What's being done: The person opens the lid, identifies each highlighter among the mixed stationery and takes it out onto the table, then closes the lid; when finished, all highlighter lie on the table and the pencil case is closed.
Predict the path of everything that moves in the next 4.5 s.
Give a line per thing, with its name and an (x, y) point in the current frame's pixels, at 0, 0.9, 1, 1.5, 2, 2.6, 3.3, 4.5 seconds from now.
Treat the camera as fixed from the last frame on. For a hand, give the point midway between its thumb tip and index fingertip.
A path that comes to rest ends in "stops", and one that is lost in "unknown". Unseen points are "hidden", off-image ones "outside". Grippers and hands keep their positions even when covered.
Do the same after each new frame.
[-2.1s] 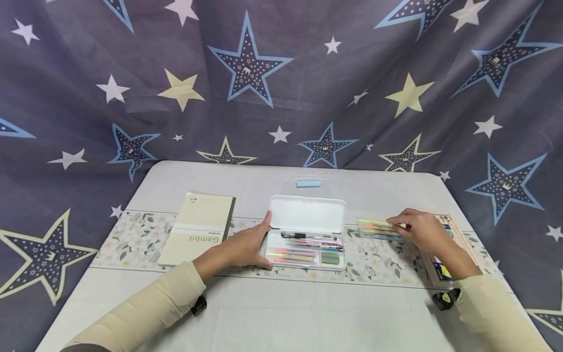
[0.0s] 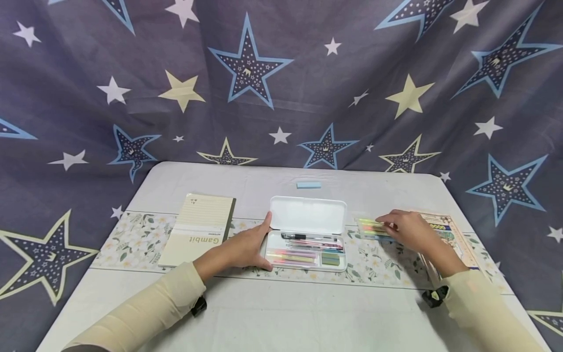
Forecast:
pink highlighter: (291, 262) (291, 262) (291, 262) (291, 262) (291, 263) (292, 262) (292, 262) (344, 244)
right hand: (372, 224) (327, 240) (320, 244) (303, 260) (304, 265) (303, 261) (304, 265) (353, 244)

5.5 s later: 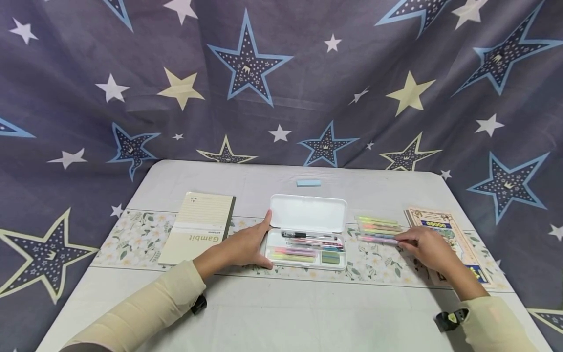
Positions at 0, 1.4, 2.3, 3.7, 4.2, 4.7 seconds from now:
right hand: (389, 242) (347, 239) (307, 256) (302, 262) stops

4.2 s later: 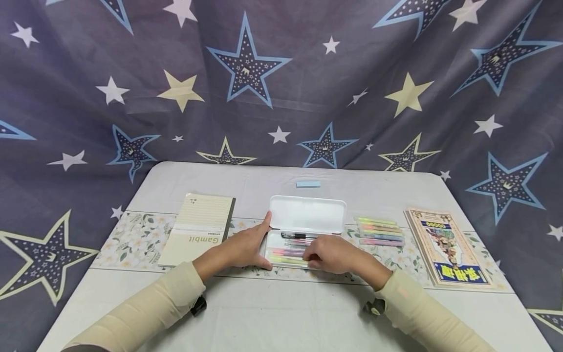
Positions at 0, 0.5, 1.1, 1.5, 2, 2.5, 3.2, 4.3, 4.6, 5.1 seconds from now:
yellow highlighter: (290, 260) (291, 261) (311, 250) (334, 245) (365, 244) (381, 246) (383, 245) hidden hidden (383, 246)
right hand: (301, 264) (300, 263) (322, 251) (345, 247) (376, 246) (392, 249) (394, 247) (354, 237) (334, 240) (310, 252)

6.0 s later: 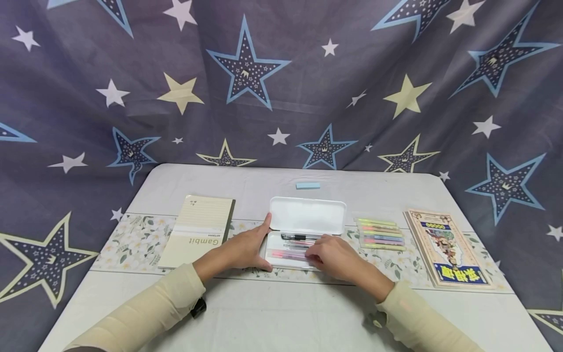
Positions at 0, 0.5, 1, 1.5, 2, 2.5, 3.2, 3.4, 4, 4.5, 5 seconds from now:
pink highlighter: (292, 255) (291, 257) (297, 255) (317, 239) (355, 224) (380, 215) stops
right hand: (303, 258) (305, 260) (306, 255) (330, 241) (362, 227) (386, 220) (383, 218) (382, 219) (373, 210) (346, 203) (336, 203)

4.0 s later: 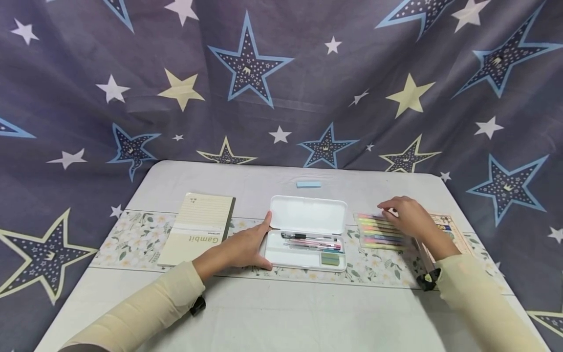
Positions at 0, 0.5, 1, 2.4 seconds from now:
white pencil case: (306, 234) (306, 234) (306, 233) (308, 246)
right hand: (373, 210) (347, 202) (337, 202) (340, 250)

